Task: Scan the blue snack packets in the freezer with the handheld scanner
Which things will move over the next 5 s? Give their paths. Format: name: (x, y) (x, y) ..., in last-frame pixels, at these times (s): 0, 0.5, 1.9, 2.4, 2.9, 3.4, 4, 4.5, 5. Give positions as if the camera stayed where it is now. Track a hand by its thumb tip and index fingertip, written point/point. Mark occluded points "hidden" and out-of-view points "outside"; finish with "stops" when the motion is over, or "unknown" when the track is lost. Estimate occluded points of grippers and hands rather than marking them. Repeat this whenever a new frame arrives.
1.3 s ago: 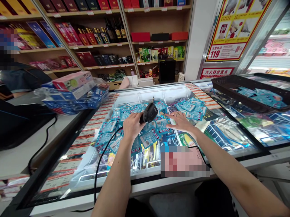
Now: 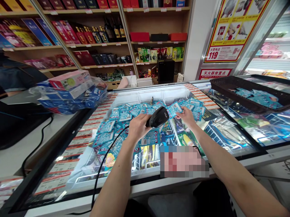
black handheld barcode scanner: (158, 118) (160, 118) (143, 111) (143, 111) (151, 114) (159, 118) (161, 119) (160, 118) (159, 118)
blue snack packet: (174, 110) (175, 110) (182, 108) hidden hidden hidden hidden hidden hidden
blue snack packet: hidden hidden (164, 123) (164, 122) (171, 113) (173, 111) stops
left hand: (151, 124)/(153, 118) (153, 124)/(155, 119) (140, 119)/(138, 113) (140, 119)/(137, 113) (147, 121)/(146, 115) (153, 124)/(155, 118) stops
right hand: (176, 113)/(178, 109) (176, 113)/(178, 110) (177, 115)/(176, 113) (170, 124)/(168, 121) (173, 119)/(176, 110) (177, 115)/(178, 111) stops

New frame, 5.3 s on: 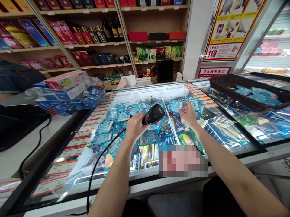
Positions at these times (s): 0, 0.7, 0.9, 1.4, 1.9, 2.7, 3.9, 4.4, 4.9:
black handheld barcode scanner: (154, 115) (146, 112) (146, 112) (145, 112) (142, 112) (144, 112) (155, 116) stops
blue snack packet: (176, 107) (188, 108) (188, 107) (188, 107) hidden hidden hidden hidden hidden
blue snack packet: hidden hidden hidden hidden (170, 110) (167, 112) (175, 108) stops
left hand: (149, 122)/(148, 116) (142, 120)/(140, 114) (142, 120)/(140, 115) (141, 121)/(139, 114) (139, 120)/(136, 114) (139, 120)/(138, 115) (148, 124)/(149, 117) stops
right hand: (179, 109)/(183, 103) (187, 107)/(195, 102) (183, 110)/(191, 104) (184, 110)/(193, 103) (171, 116)/(171, 107) (168, 116)/(168, 117) (179, 111)/(179, 105) stops

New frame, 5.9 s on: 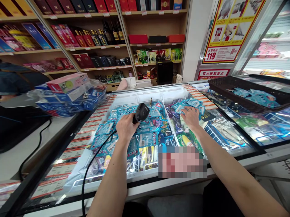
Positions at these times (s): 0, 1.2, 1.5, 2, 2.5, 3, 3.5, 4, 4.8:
black handheld barcode scanner: (141, 113) (143, 113) (146, 114) (154, 118) (158, 120) (158, 120) (153, 116) (146, 114) (143, 114)
blue snack packet: hidden (164, 120) (165, 119) (170, 112) (171, 112) (172, 112) (174, 110) (188, 108) hidden
left hand: (138, 121)/(136, 116) (140, 121)/(137, 116) (142, 123)/(141, 117) (148, 125)/(148, 119) (151, 126)/(153, 120) (152, 126)/(153, 121) (147, 124)/(147, 118) (141, 122)/(140, 116) (140, 122)/(138, 116)
right hand: (182, 113)/(181, 111) (167, 122)/(170, 115) (168, 122)/(171, 117) (174, 115)/(177, 112) (173, 115)/(177, 113) (174, 115)/(177, 113) (176, 113)/(181, 106) (182, 111)/(185, 107) (167, 123)/(163, 114)

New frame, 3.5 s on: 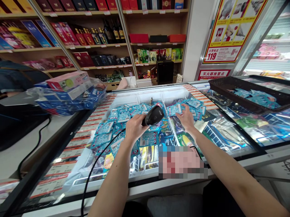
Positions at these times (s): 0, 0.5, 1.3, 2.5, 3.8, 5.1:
black handheld barcode scanner: (154, 116) (147, 114) (144, 113) (148, 115) (154, 118) (150, 116)
blue snack packet: (174, 110) (189, 107) hidden hidden hidden hidden
blue snack packet: hidden hidden (163, 117) (165, 119) (169, 111) (179, 111)
left hand: (148, 123)/(148, 117) (142, 122)/(141, 116) (140, 122)/(139, 115) (144, 123)/(143, 117) (148, 125)/(148, 120) (145, 123)/(144, 118)
right hand: (177, 113)/(181, 106) (183, 110)/(186, 107) (167, 123)/(164, 114) (169, 120)/(170, 116) (174, 114)/(177, 111) (177, 116)/(176, 113)

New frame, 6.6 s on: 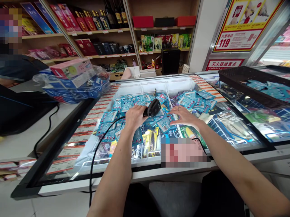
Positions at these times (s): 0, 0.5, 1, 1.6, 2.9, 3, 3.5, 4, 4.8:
black handheld barcode scanner: (153, 108) (155, 109) (160, 111) (161, 111) (153, 107) (152, 106) (147, 104) (150, 105) (157, 108)
blue snack packet: (165, 123) (173, 107) (178, 102) (177, 102) (190, 102) (190, 102) hidden hidden hidden
blue snack packet: hidden hidden hidden hidden hidden hidden (164, 110) (165, 111) (173, 104)
left hand: (147, 115)/(147, 109) (149, 115)/(149, 110) (153, 117)/(154, 111) (154, 117)/(154, 111) (149, 114)/(147, 108) (148, 113)/(147, 108) (144, 112)/(142, 106) (146, 113)/(145, 107) (151, 115)/(151, 109)
right hand: (172, 125)/(169, 115) (175, 111)/(179, 104) (180, 104)/(183, 101) (180, 105)/(183, 100) (186, 105)/(194, 101) (187, 106)/(195, 101) (169, 114)/(163, 107) (171, 112)/(170, 106) (175, 109)/(178, 100)

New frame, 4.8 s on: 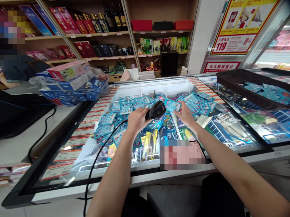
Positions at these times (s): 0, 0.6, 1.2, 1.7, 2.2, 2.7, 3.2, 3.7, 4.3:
black handheld barcode scanner: (156, 110) (162, 112) (163, 113) (161, 112) (156, 110) (152, 107) (140, 107) stops
blue snack packet: (173, 106) (174, 105) (174, 106) (174, 106) (182, 102) (187, 102) hidden hidden hidden
left hand: (150, 117)/(151, 112) (155, 119)/(156, 112) (156, 119)/(157, 113) (155, 118)/(155, 112) (151, 117)/(149, 111) (147, 114)/(146, 108) (137, 115)/(135, 110) stops
right hand: (174, 111)/(177, 102) (175, 111)/(179, 103) (175, 111)/(179, 103) (175, 111)/(179, 101) (182, 106)/(188, 99) (182, 106)/(182, 107) (163, 119)/(158, 111) (157, 124)/(152, 121) (154, 119)/(153, 115)

